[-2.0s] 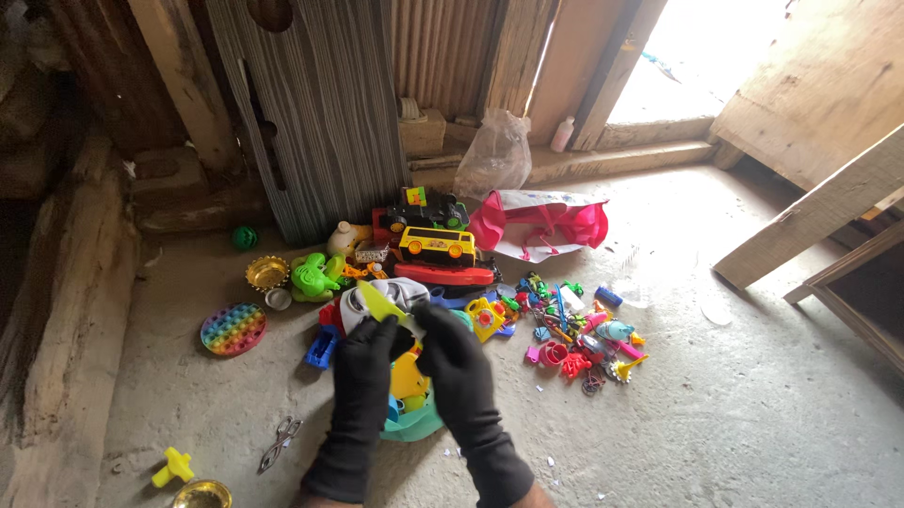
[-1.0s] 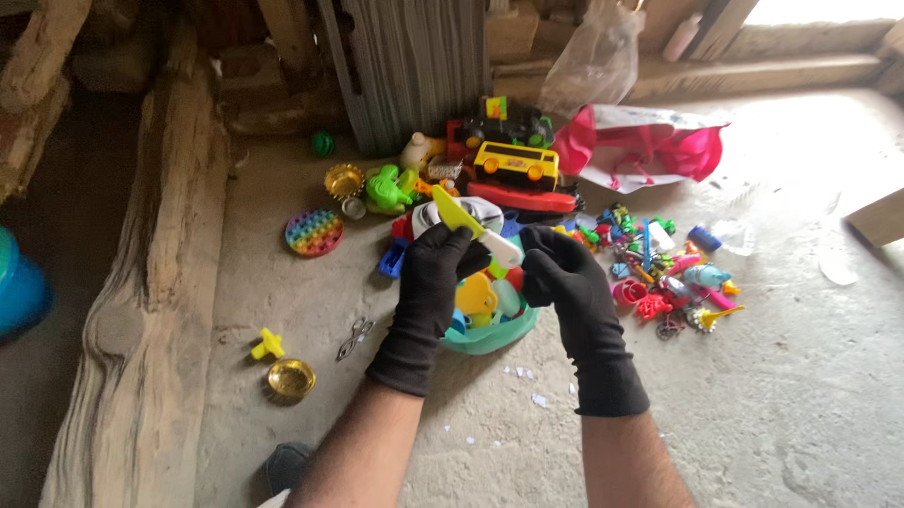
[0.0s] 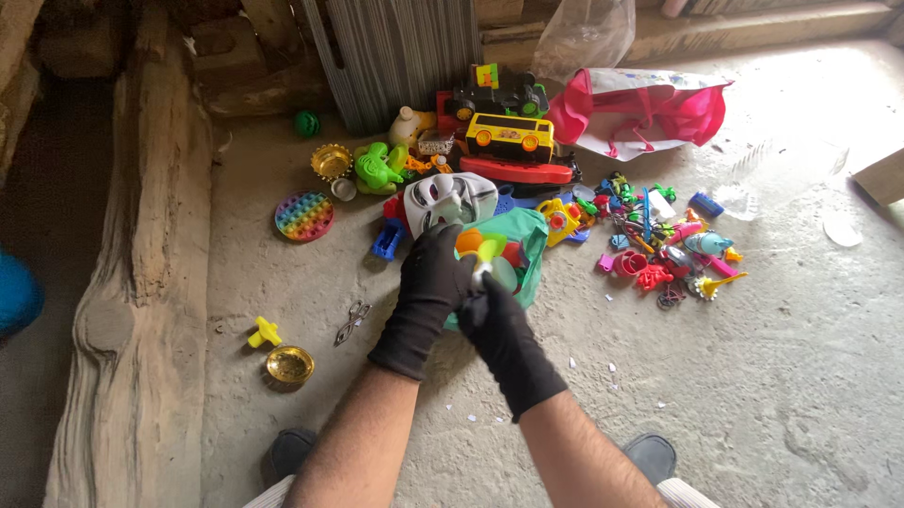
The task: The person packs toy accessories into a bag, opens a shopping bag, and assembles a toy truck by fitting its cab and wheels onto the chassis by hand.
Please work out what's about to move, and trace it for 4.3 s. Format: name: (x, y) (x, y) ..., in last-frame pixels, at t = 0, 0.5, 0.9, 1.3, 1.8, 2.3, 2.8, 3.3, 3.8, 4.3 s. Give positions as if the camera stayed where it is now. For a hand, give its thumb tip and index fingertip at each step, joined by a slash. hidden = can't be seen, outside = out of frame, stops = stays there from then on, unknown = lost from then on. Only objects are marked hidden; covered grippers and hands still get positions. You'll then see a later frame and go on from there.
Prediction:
shallow gold toy plate: (290, 365) (290, 365) (290, 365) (306, 364) (323, 363) (337, 362) (372, 234) (456, 237) (480, 237) (488, 241)
green plastic bag: (501, 268) (484, 269) (479, 278) stops
black cloth: hidden (487, 272) (445, 247) (386, 256) (383, 263) (395, 258) (423, 222) (472, 241) (501, 234) (533, 227)
left hand: (475, 256)/(457, 223) (460, 264)/(447, 239) (403, 261)/(386, 253) (301, 316)/(279, 310) (322, 337)/(279, 320) (315, 344)/(316, 348) (374, 247)/(368, 242) (456, 244)/(445, 237) (457, 234)/(459, 238) (456, 232)/(465, 227)
right hand: (483, 269)/(471, 270) (493, 265)/(479, 259) (455, 250)/(442, 230) (394, 256)/(383, 235) (387, 261)/(379, 242) (395, 258)/(387, 243) (426, 235)/(422, 209) (469, 251)/(465, 236) (460, 270)/(470, 236) (540, 231)/(525, 217)

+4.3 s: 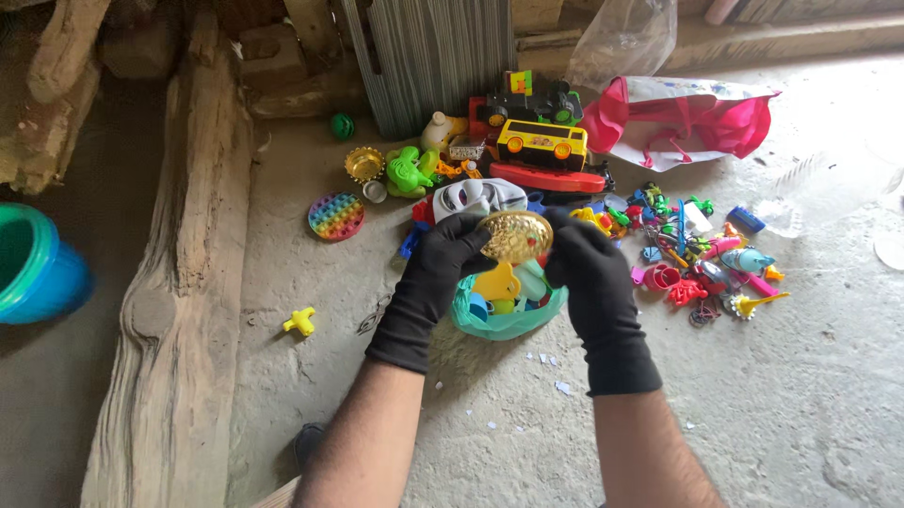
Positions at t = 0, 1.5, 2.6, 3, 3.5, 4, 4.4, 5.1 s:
small metal toy tongs: (373, 316) hidden (462, 216) (485, 219) (493, 229) (492, 215) (488, 215) (498, 223)
black cloth: (559, 229) (473, 255) hidden hidden (557, 230) (544, 232) (534, 234) (553, 227)
left hand: (483, 231)/(492, 227) (398, 276)/(394, 272) (467, 231)/(468, 224) (494, 240)/(494, 228) (484, 232)/(491, 227) (479, 230)/(492, 213) (474, 227)/(476, 196) (484, 248)/(492, 206)
right hand: (566, 233)/(552, 218) (475, 254)/(469, 239) (495, 237)/(488, 218) (499, 259)/(499, 238) (551, 230)/(546, 213) (507, 263)/(492, 234) (533, 241)/(528, 222) (543, 237)/(548, 215)

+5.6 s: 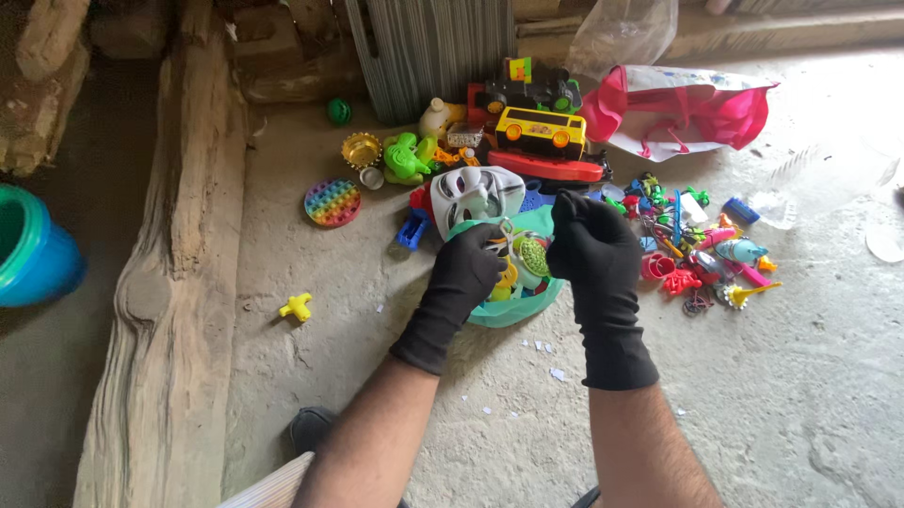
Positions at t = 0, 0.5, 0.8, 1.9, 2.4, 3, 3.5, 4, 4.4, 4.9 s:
small silver cup: (371, 178) (371, 178) (371, 178) (371, 178) (371, 178) (371, 178) (413, 174) (525, 215) (526, 232) (526, 247)
black cloth: (568, 216) (570, 214) (559, 220) (532, 226) (500, 204) (466, 181) (497, 177) hidden hidden hidden
left hand: (501, 257)/(503, 231) (509, 265)/(502, 242) (514, 247)/(510, 229) (488, 229)/(482, 227) (517, 237)/(509, 229) (384, 199)/(379, 186) (408, 180)/(405, 177) (519, 217)/(519, 207) (481, 236)/(480, 231) (519, 245)/(526, 236)
right hand: (565, 209)/(566, 199) (571, 215)/(573, 198) (556, 218)/(554, 208) (541, 212)/(529, 216) (588, 225)/(588, 237) (476, 165)/(463, 162) (509, 165)/(501, 162) (599, 194)/(592, 189) (504, 262)/(523, 238) (579, 245)/(574, 249)

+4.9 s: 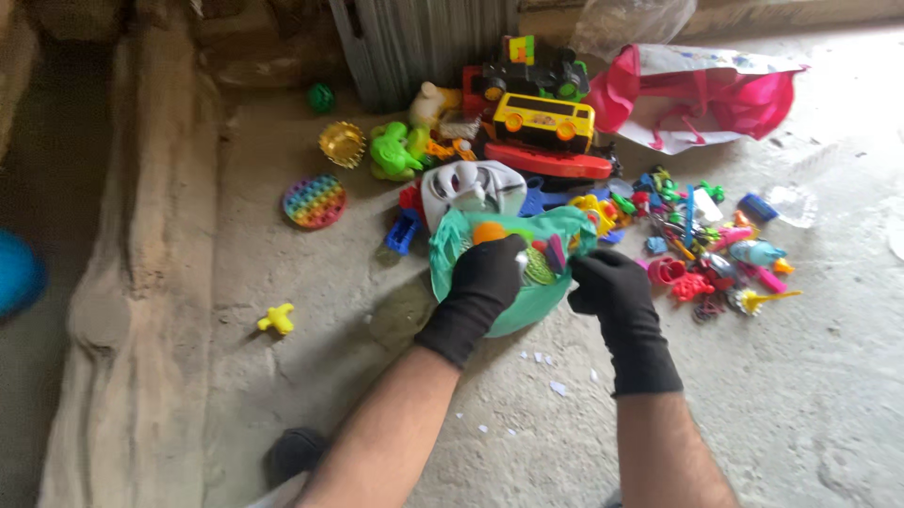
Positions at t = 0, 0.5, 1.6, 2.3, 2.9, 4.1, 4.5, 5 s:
yellow cross-shaped toy: (277, 319) (277, 319) (526, 247) (521, 248) (532, 241) hidden hidden hidden
green plastic bag: (511, 268) (506, 271) (487, 277) (519, 275) (521, 269) (795, 321) (847, 388) (847, 388)
left hand: (514, 256)/(521, 245) (477, 240)/(476, 228) (541, 261)/(531, 232) (531, 266)/(515, 224) (522, 237)/(512, 238) (870, 293)/(878, 272) (740, 211)/(742, 186) (518, 153)/(515, 108)
right hand: (579, 258)/(574, 261) (579, 251)/(587, 228) (554, 234)/(545, 223) (602, 240)/(600, 225) (585, 237)/(584, 241) (871, 293)/(865, 308) (855, 192)/(841, 178) (704, 106)/(687, 103)

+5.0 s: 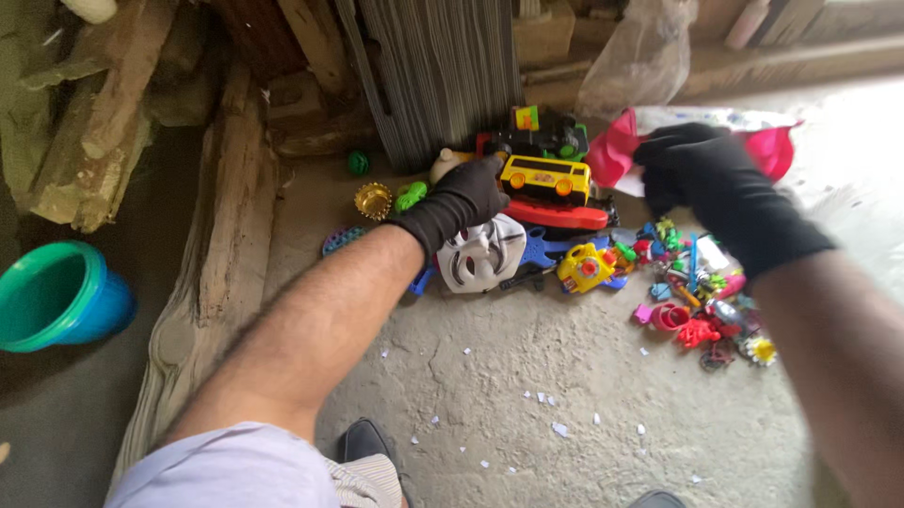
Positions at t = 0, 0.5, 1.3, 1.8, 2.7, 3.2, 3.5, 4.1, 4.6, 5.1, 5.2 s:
yellow toy bus: (545, 179) (545, 179) (577, 206) (563, 167) (566, 128) stops
pink and white shopping bag: (685, 148) (685, 148) (685, 148) (702, 115) (699, 135) (697, 142) (692, 135) (691, 148) (684, 158) (679, 180) (675, 185)
black cloth: (658, 172) (645, 160) hidden hidden hidden hidden hidden hidden hidden hidden hidden
left hand: (505, 199)/(504, 161) (529, 185)/(529, 157) (555, 224)/(544, 195) (590, 189)/(588, 174) (610, 213)/(615, 209) (655, 149)/(662, 128) (641, 155)/(656, 117) (635, 150)/(650, 135) (622, 144)/(632, 147) (624, 138)/(624, 140) (659, 145)/(665, 137)
right hand: (656, 157)/(645, 154) (634, 150)/(628, 149) (608, 238)/(616, 214) (681, 198)/(687, 178) (705, 220)/(704, 221) (710, 231)/(705, 233) (708, 211)/(701, 201) (703, 129)/(699, 142) (730, 85)/(726, 87) (699, 126)/(700, 126) (701, 128)/(702, 129)

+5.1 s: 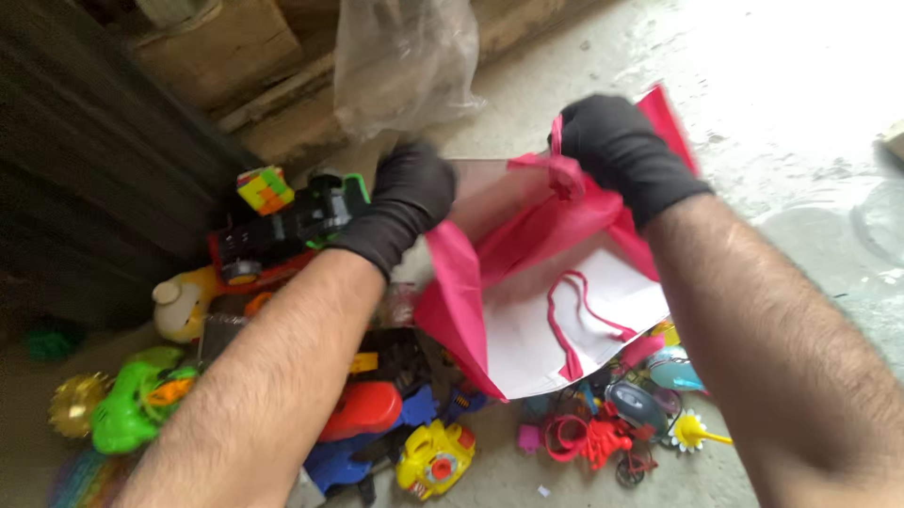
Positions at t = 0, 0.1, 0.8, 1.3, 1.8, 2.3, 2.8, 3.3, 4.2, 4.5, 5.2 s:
pink and white shopping bag: (554, 261) (550, 269) (531, 241) (536, 201) (556, 212) (567, 211) (558, 216) stops
red and green toy truck: (290, 233) (290, 233) (290, 233) (290, 233) (290, 233) (290, 233) (290, 233) (290, 233) (300, 235) (276, 246) (171, 312)
black cloth: hidden hidden hidden hidden hidden hidden (499, 312) (387, 348) (432, 347) (453, 339) (230, 220)
multicolored puzzle cube: (264, 189) (264, 189) (264, 189) (264, 189) (264, 189) (264, 189) (264, 189) (264, 189) (264, 189) (240, 206) hidden
left hand: (448, 195)/(450, 197) (504, 207)/(510, 189) (471, 173)/(462, 166) (405, 128)/(402, 130) (445, 159)/(421, 72) (446, 236)/(449, 163) (309, 324)/(302, 288) (264, 416)/(262, 377) (289, 271)/(263, 204) (257, 275)/(238, 222) (157, 384)/(202, 327)
right hand: (559, 144)/(561, 138) (563, 142)/(566, 137) (589, 249)/(597, 224) (715, 323)/(710, 313) (711, 346)/(719, 334) (616, 296)/(634, 251) (486, 278)/(481, 272) (362, 344)/(374, 315) (435, 372)/(433, 348) (451, 363)/(448, 339) (226, 246)/(234, 189)

